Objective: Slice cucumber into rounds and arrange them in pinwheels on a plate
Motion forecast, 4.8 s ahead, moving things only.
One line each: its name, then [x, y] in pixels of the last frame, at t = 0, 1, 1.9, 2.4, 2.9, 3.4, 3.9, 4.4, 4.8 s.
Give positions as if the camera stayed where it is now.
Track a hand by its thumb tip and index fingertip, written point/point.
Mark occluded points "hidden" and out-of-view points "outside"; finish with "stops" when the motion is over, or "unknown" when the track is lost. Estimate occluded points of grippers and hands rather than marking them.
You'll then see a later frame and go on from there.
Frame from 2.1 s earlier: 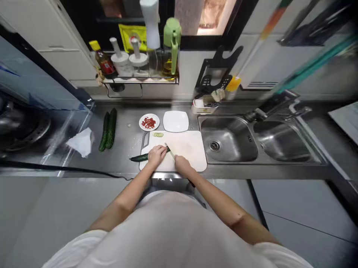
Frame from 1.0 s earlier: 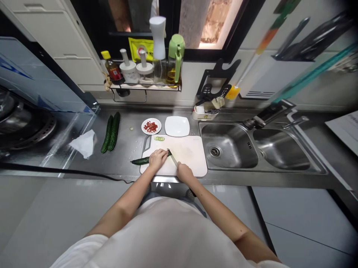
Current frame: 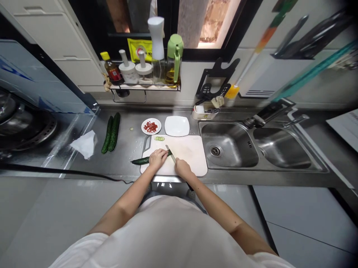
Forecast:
kitchen knife with black handle: [174, 159] [179, 162] [185, 159] [185, 160] [186, 160] [188, 159] [188, 158] [189, 155] [189, 152]
thin cucumber slice: hidden [172, 153] [175, 153] [175, 154] [165, 144] [164, 139] stops
left hand: [167, 153]/[168, 152] [167, 152]/[168, 151] [172, 152]/[172, 149] [174, 155]/[175, 153] [163, 144]/[163, 143] [162, 139]/[163, 137] [165, 138]/[163, 138] [161, 140]/[161, 138] [161, 149]/[161, 148]
right hand: [178, 164]/[176, 163] [185, 170]/[183, 169] [191, 162]/[187, 155] [191, 162]/[187, 157] [194, 165]/[190, 157] [196, 165]/[192, 158] [196, 164]/[192, 157] [195, 161]/[192, 155] [192, 157]/[190, 156]

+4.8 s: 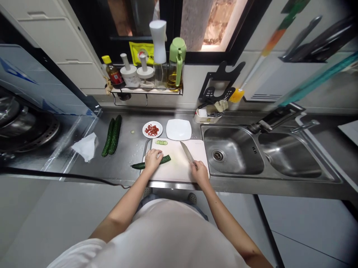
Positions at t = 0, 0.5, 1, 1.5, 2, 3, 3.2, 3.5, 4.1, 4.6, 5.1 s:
kitchen knife with black handle: [190, 158] [185, 156] [178, 158] [174, 160] [174, 160] [175, 164] [174, 163] [172, 160] [174, 164] [172, 159] [174, 165]
left hand: [162, 154]/[162, 153] [164, 158]/[165, 157] [167, 158]/[168, 157] stops
right hand: [193, 163]/[191, 161] [187, 161]/[184, 160] [180, 162]/[180, 163] [177, 165]/[177, 164] [177, 166]/[177, 165] [180, 171]/[178, 170] [178, 169]/[176, 168] [176, 166]/[174, 163] [179, 171]/[176, 169] [176, 166]/[173, 164] [179, 172]/[176, 170]

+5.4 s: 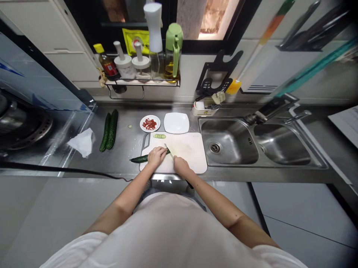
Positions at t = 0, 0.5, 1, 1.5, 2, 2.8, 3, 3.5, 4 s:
kitchen knife with black handle: [173, 156] [170, 152] [172, 155] [171, 154] [169, 149] [176, 160] [176, 162] [180, 158] [181, 158]
left hand: [166, 151]/[167, 150] [166, 151]/[167, 150] [166, 151]/[167, 150] [166, 151]/[167, 150] [166, 151]/[167, 150] [166, 151]/[167, 150] [166, 150]/[167, 149] [165, 149]/[166, 148] [160, 147]/[162, 145]
right hand: [177, 163]/[174, 161] [173, 157]/[171, 155] [177, 163]/[174, 160] [175, 161]/[173, 159] [172, 154]/[170, 152] [180, 166]/[178, 164] [181, 167]/[179, 166] [185, 164]/[183, 163] [188, 161]/[183, 155]

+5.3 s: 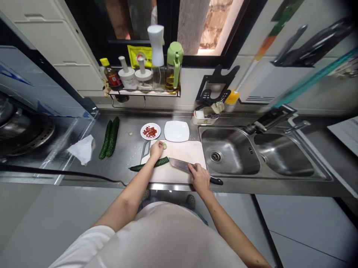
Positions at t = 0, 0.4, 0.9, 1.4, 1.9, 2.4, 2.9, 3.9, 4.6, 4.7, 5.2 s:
kitchen knife with black handle: [185, 167] [186, 166] [185, 165] [185, 162] [183, 161] [182, 163] [175, 163] [173, 164] [175, 168] [174, 167] [172, 164]
left hand: [162, 146]/[163, 144] [163, 143]/[165, 143] [166, 145]/[165, 144] [161, 151]/[161, 150] [163, 158]/[163, 158] [165, 159]/[166, 158] stops
right hand: [193, 171]/[188, 164] [193, 171]/[189, 164] [192, 170]/[188, 163] [191, 168]/[189, 162] [187, 166]/[184, 166] [183, 167]/[183, 168] [179, 169]/[177, 166] [178, 170]/[176, 168] [180, 174]/[177, 172] [179, 173]/[177, 172] [177, 169]/[174, 168]

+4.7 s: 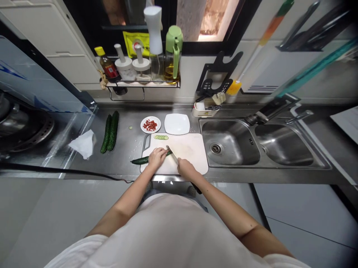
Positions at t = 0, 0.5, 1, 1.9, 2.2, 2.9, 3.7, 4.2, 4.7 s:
kitchen knife with black handle: [176, 159] [173, 156] [173, 157] [173, 157] [171, 154] stops
right hand: [181, 165]/[178, 164] [178, 162]/[175, 160] [178, 162]/[175, 161] [177, 162]/[174, 160] [175, 160]/[172, 157] [176, 160]/[173, 158] [176, 161]/[173, 159] [175, 160]/[172, 157] [174, 159]/[172, 157]

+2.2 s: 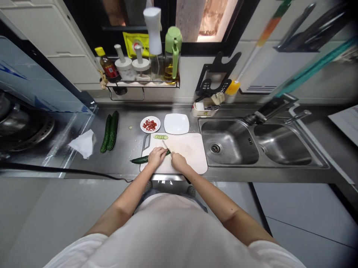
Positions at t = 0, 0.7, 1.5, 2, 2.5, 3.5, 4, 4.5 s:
kitchen knife with black handle: [171, 153] [171, 155] [172, 155] [170, 153] [170, 153] [171, 154] [171, 156] [176, 161]
right hand: [175, 159]/[172, 156] [175, 159]/[172, 157] [176, 160]/[173, 159] [175, 159]/[172, 157] [174, 159]/[171, 156] [175, 159]/[172, 157] [176, 162]/[173, 159] [181, 170]/[178, 167]

